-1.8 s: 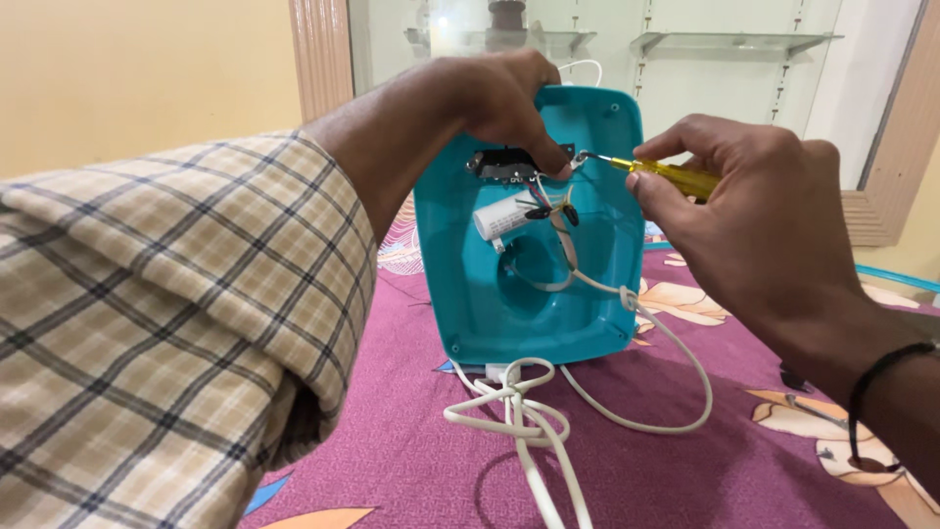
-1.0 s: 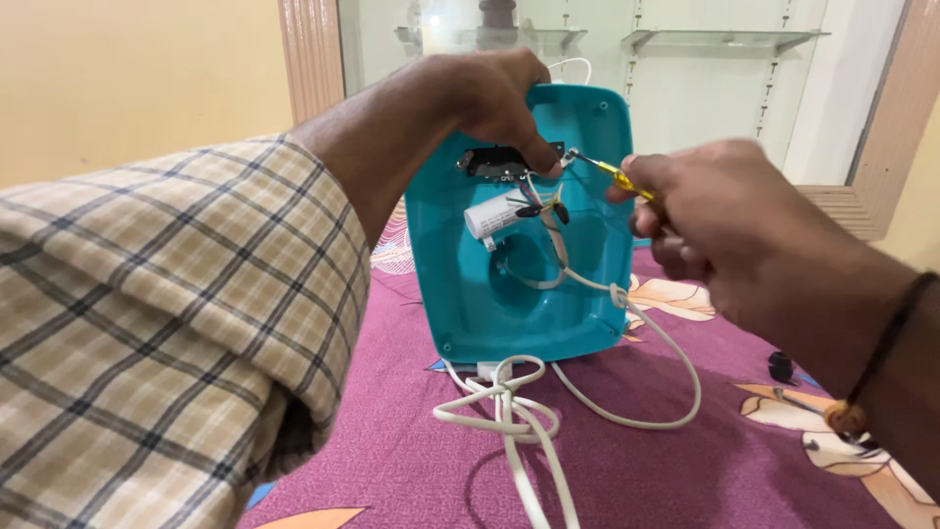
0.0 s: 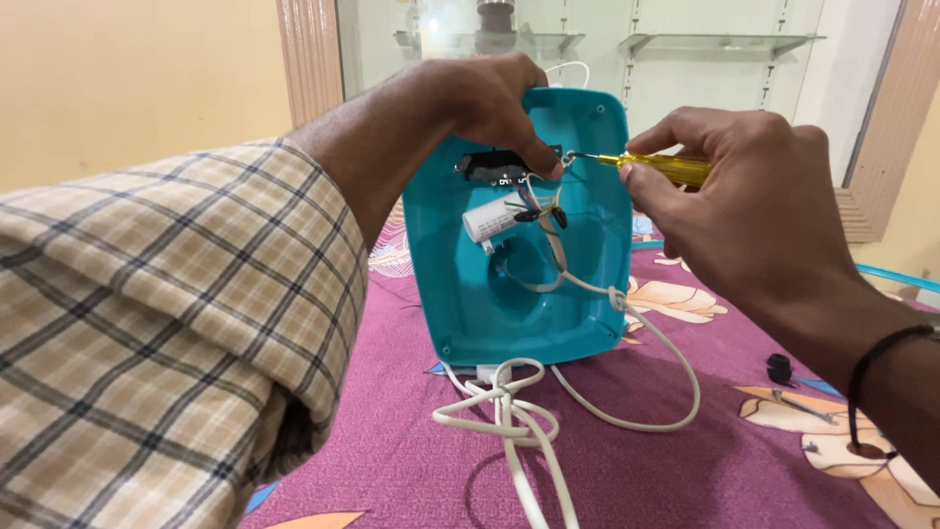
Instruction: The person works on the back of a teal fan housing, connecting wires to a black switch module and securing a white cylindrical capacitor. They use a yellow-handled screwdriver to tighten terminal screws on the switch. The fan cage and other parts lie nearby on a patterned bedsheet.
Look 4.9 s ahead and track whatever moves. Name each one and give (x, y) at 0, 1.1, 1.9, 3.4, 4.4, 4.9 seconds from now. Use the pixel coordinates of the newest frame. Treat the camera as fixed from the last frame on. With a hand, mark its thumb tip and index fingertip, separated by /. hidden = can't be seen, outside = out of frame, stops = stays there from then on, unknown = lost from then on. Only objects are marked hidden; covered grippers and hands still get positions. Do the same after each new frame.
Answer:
yellow-handled screwdriver: (649, 165) (645, 153) (658, 150) (643, 188) (651, 163) (634, 180)
right hand: (625, 167)/(631, 154) (626, 151)/(641, 153) (683, 138)/(674, 159) (660, 163)/(667, 186) (638, 162)/(636, 155) (661, 168)/(648, 204)

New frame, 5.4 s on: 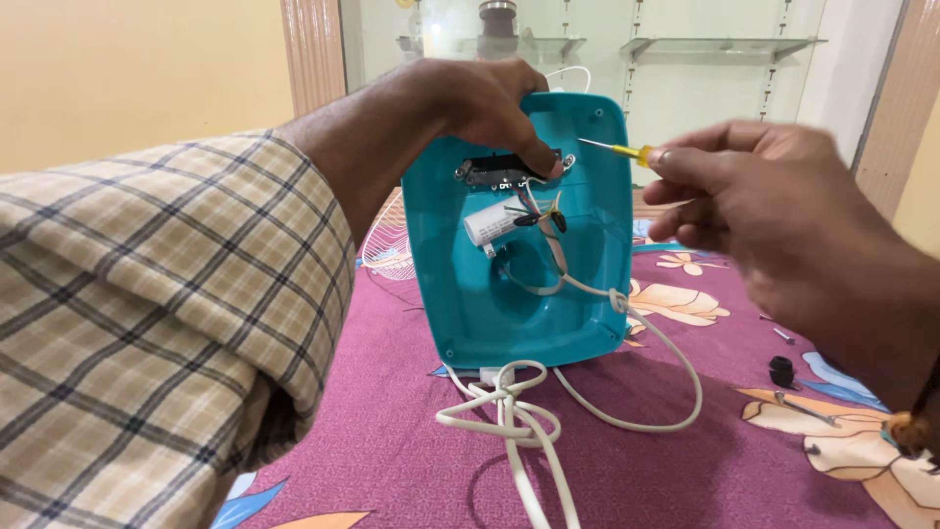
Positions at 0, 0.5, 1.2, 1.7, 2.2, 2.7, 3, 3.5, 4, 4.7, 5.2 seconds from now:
yellow-handled screwdriver: (648, 156) (650, 169) (639, 164) (627, 191) (653, 162) (643, 165) (623, 170) (649, 165) (644, 166) (631, 159) (634, 168)
right hand: (662, 150)/(658, 162) (636, 166)/(637, 162) (618, 163)/(631, 159) (642, 172)/(626, 202) (639, 162)/(642, 152) (620, 159)/(630, 152) (631, 161)/(648, 193) (676, 153)/(664, 179) (627, 169)/(627, 156) (633, 147)/(638, 175) (653, 153)/(642, 179)

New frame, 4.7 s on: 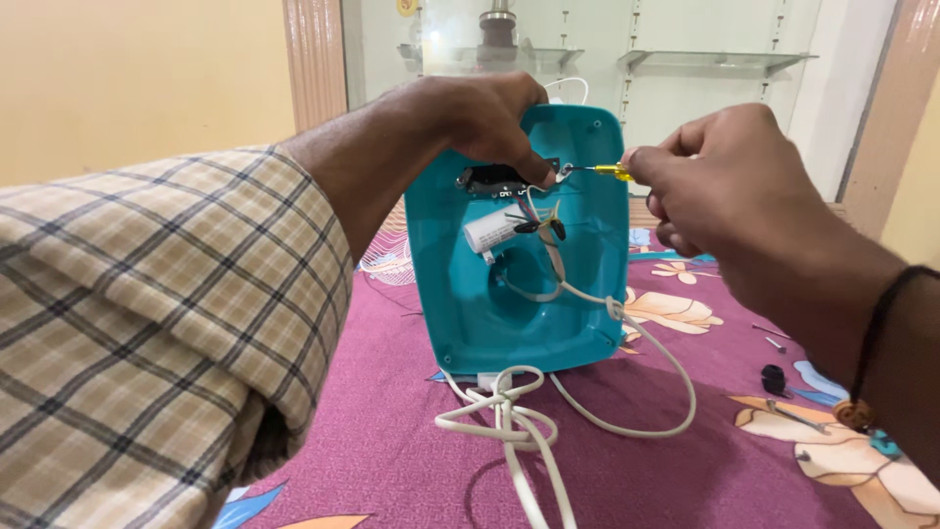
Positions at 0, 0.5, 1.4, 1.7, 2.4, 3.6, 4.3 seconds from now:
yellow-handled screwdriver: (632, 173) (635, 182) (645, 186) (638, 174) (627, 202) (647, 185) (636, 180)
right hand: (634, 162)/(638, 189) (653, 168)/(642, 193) (625, 186)/(618, 172) (617, 169)/(624, 169) (650, 193)/(646, 214) (632, 191)/(628, 178) (614, 172)/(635, 174)

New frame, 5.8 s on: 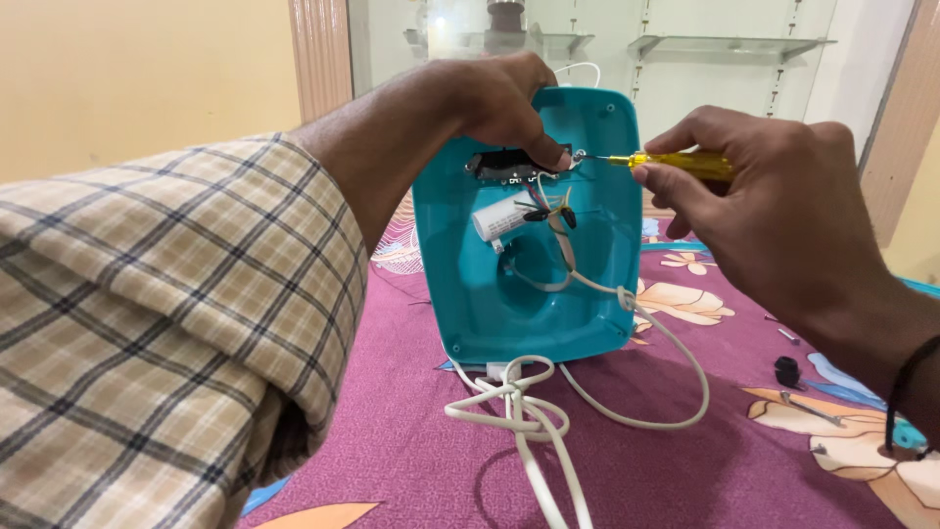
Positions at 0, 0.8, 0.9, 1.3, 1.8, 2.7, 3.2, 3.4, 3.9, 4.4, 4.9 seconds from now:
yellow-handled screwdriver: (661, 163) (640, 165) (646, 167) (631, 182) (710, 91) (659, 174) (658, 173) (654, 166) (629, 193) (673, 140) (664, 167)
right hand: (647, 174)/(647, 158) (614, 158)/(639, 161) (619, 153)/(644, 168) (654, 181)/(649, 205) (711, 79)/(709, 83) (656, 179)/(646, 153) (657, 177)/(645, 152) (651, 165)/(647, 149) (655, 188)/(621, 206) (686, 140)/(682, 141) (659, 168)/(650, 152)

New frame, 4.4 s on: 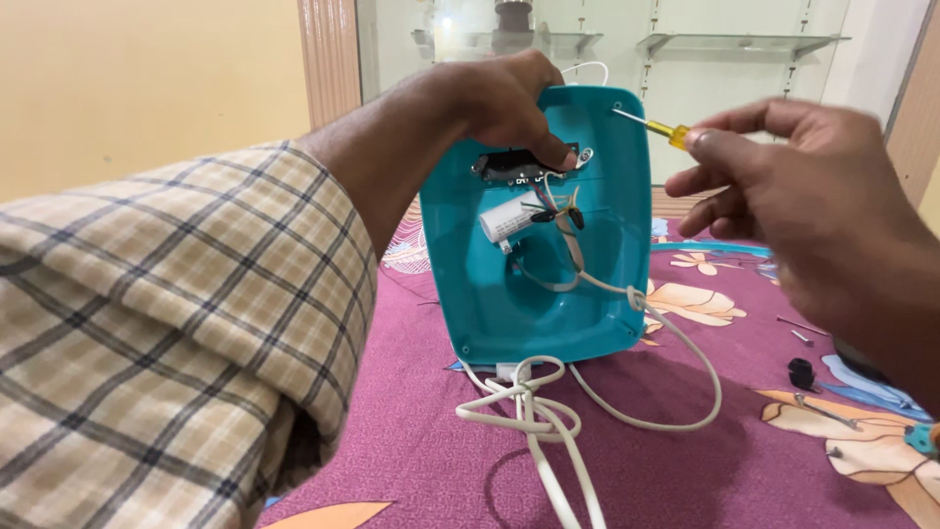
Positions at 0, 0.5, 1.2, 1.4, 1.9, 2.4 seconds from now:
yellow-handled screwdriver: (683, 138) (675, 166) (652, 154) (644, 170) (660, 159) (673, 175)
right hand: (697, 138)/(692, 139) (669, 167)/(660, 150) (653, 143)/(670, 149) (653, 150)/(650, 191) (700, 165)/(690, 184) (663, 178)/(653, 162)

